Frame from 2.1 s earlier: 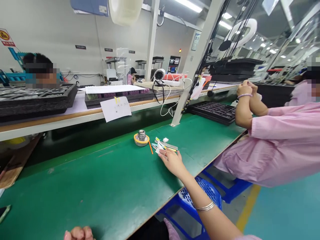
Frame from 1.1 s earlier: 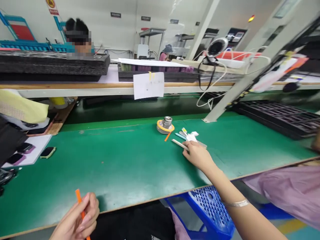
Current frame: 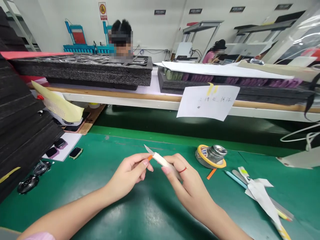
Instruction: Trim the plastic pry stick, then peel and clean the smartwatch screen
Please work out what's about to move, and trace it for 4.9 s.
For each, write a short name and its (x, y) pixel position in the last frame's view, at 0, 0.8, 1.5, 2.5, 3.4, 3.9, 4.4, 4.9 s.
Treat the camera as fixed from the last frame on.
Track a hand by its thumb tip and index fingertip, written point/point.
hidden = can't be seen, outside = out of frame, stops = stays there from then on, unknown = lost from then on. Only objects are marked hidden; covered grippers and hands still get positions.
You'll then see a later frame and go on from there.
white utility knife: (161, 160) (162, 166) (161, 168) (161, 164) (158, 164) (161, 165) (159, 166) (162, 167)
orange plastic pry stick: (143, 165) (135, 163) (131, 165) (132, 164) (131, 164) (134, 164) stops
left hand: (152, 158)/(157, 157) (149, 156)/(152, 168) (151, 158)/(154, 167) (149, 154)/(148, 170) (151, 156)/(153, 166) (147, 155)/(146, 172) (151, 156)/(152, 170) (150, 157)/(146, 176)
right hand: (166, 165)/(159, 163) (159, 168)/(155, 166) (160, 172)/(157, 169) (160, 168)/(157, 166) (159, 168)/(156, 163) (160, 169)/(156, 168) (160, 169)/(157, 165) (161, 170)/(157, 170)

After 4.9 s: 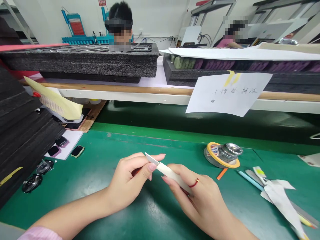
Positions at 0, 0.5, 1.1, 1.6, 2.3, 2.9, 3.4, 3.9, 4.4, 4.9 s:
white utility knife: (169, 173) (167, 174) (163, 169) (169, 173) stops
left hand: (155, 161)/(150, 183) (158, 164)/(165, 173) (156, 158)/(155, 173) (154, 161)/(161, 167) (155, 160)/(156, 172) (153, 159)/(152, 179) (154, 160)/(153, 175) (154, 161)/(155, 179) (155, 159)/(153, 175) (156, 161)/(159, 176)
right hand: (167, 176)/(163, 176) (167, 178)/(162, 174) (165, 174)/(162, 168) (169, 176)/(164, 171) (165, 176)/(160, 169) (166, 174)/(160, 171) (167, 175)/(162, 170) (166, 177)/(163, 176) (167, 176)/(163, 171) (166, 177)/(161, 174)

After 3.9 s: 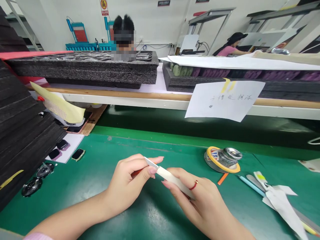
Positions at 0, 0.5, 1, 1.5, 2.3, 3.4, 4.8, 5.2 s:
white utility knife: (169, 176) (168, 175) (168, 176) (167, 177) (171, 170) (165, 178) (176, 190) (174, 192)
orange plastic pry stick: (137, 173) (135, 173) (135, 174) (135, 176) (142, 167) (135, 175) (155, 180) (154, 182)
left hand: (155, 165)/(155, 183) (156, 163)/(154, 179) (157, 165)/(160, 180) (156, 165)/(164, 177) (153, 162)/(156, 178) (155, 167)/(163, 179) (159, 192)/(173, 176) (170, 196)/(171, 179)
right hand: (167, 181)/(163, 180) (168, 180)/(163, 175) (167, 181)/(162, 178) (166, 182)/(162, 180) (169, 175)/(164, 172) (165, 183)/(159, 176) (171, 193)/(175, 201) (168, 194)/(172, 203)

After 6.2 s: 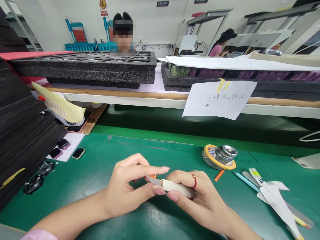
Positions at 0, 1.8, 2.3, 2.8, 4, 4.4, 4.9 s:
white utility knife: (171, 186) (193, 157) (204, 157) (207, 160) (220, 166) (222, 169) (226, 173)
orange plastic pry stick: (152, 177) hidden hidden (167, 136) (142, 123) (139, 128) (147, 158)
right hand: (164, 191)/(168, 198) (187, 156)/(188, 160) (195, 153)/(197, 159) (205, 147)/(198, 152) (215, 153)/(201, 151) (221, 158)/(202, 155) (221, 163)/(204, 159)

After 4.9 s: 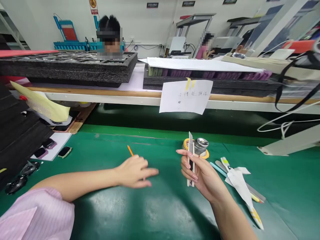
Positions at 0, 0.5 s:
orange plastic pry stick: (131, 153) (117, 118)
left hand: (149, 166)/(151, 154) (139, 125)/(137, 119)

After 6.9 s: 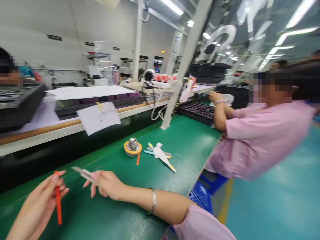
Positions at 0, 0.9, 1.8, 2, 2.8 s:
white utility knife: (89, 177) (77, 169) stops
orange plastic pry stick: (58, 198) (58, 178) (57, 179) (56, 178) (50, 184)
left hand: (64, 176)/(67, 172) (70, 166)/(72, 168) (68, 166)/(72, 167) (66, 167)/(72, 166) (65, 165)/(68, 169)
right hand: (87, 175)/(83, 190) (75, 171)/(80, 173) (75, 171)/(77, 170) stops

